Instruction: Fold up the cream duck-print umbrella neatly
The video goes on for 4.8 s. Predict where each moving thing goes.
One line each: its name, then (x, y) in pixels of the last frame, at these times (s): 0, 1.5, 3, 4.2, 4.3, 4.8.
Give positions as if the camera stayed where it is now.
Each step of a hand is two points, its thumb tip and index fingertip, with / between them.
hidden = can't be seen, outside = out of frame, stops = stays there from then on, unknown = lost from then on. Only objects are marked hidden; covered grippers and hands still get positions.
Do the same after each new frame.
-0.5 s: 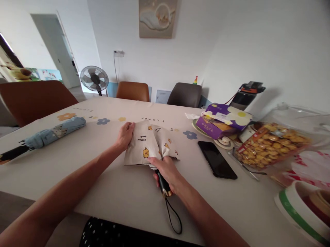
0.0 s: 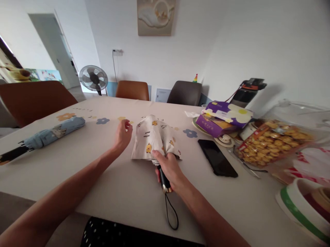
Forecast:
cream duck-print folding umbrella: (156, 145) (162, 137) (164, 136) (163, 146) (162, 145) (156, 145)
left hand: (133, 126)/(131, 124) (147, 119)/(149, 124) (152, 122)/(152, 127) (184, 127)/(186, 125) (174, 118)/(176, 115) (138, 127)/(135, 125)
right hand: (153, 150)/(157, 158) (155, 147)/(156, 155) (162, 144)/(164, 152) (153, 149)/(152, 154) (152, 150)/(153, 155) (157, 145)/(155, 156)

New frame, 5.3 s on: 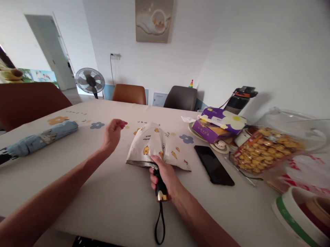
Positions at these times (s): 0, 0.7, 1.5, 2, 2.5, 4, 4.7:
cream duck-print folding umbrella: (154, 151) (166, 146) (196, 139) (159, 155) (162, 152) (156, 142) (172, 138)
left hand: (123, 129)/(126, 125) (169, 127)/(174, 132) (147, 127)/(146, 127) (174, 145)/(182, 143) (169, 126)/(174, 125) (132, 133)/(133, 130) (124, 142)/(127, 137)
right hand: (152, 155)/(152, 168) (154, 157)/(156, 166) (168, 147)/(170, 157) (147, 159)/(148, 165) (147, 159)/(148, 165) (156, 154)/(157, 166) (169, 146)/(170, 154)

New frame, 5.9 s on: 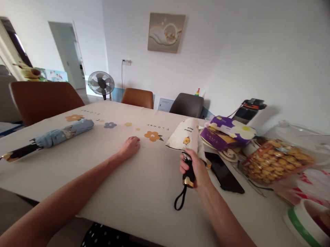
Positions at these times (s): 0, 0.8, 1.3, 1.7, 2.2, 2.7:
cream duck-print folding umbrella: (187, 141) (188, 141) (188, 141) (189, 140) (182, 145) (182, 148)
right hand: (184, 148)/(185, 155) (185, 148)/(186, 155) (184, 148)/(185, 155) (184, 148)/(184, 157) (177, 152)/(177, 160) (176, 154)/(176, 162)

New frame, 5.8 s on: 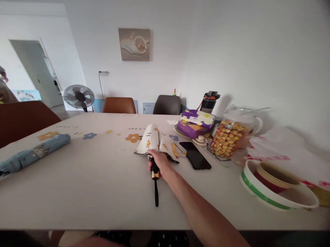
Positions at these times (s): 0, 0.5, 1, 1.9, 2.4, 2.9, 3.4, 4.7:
cream duck-print folding umbrella: (152, 143) (152, 143) (151, 142) (149, 143) (148, 143) (143, 143) (150, 145) (146, 143)

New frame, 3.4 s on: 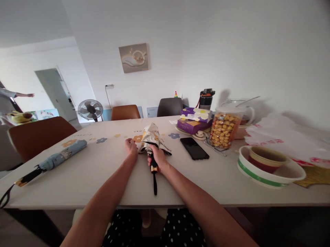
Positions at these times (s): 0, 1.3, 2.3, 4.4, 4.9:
cream duck-print folding umbrella: (152, 141) (148, 140) (147, 141) (146, 144) (145, 144)
right hand: (150, 145)/(150, 151) (145, 149)/(146, 154) (145, 148)/(148, 152) (145, 152)/(146, 157) (144, 153)/(145, 158)

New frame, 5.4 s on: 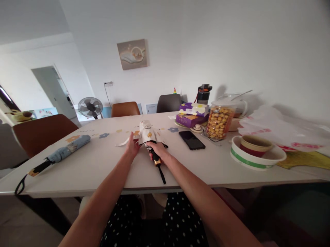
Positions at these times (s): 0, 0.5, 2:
left hand: (132, 133)/(137, 134) (135, 135)/(134, 136) (149, 128)/(148, 130)

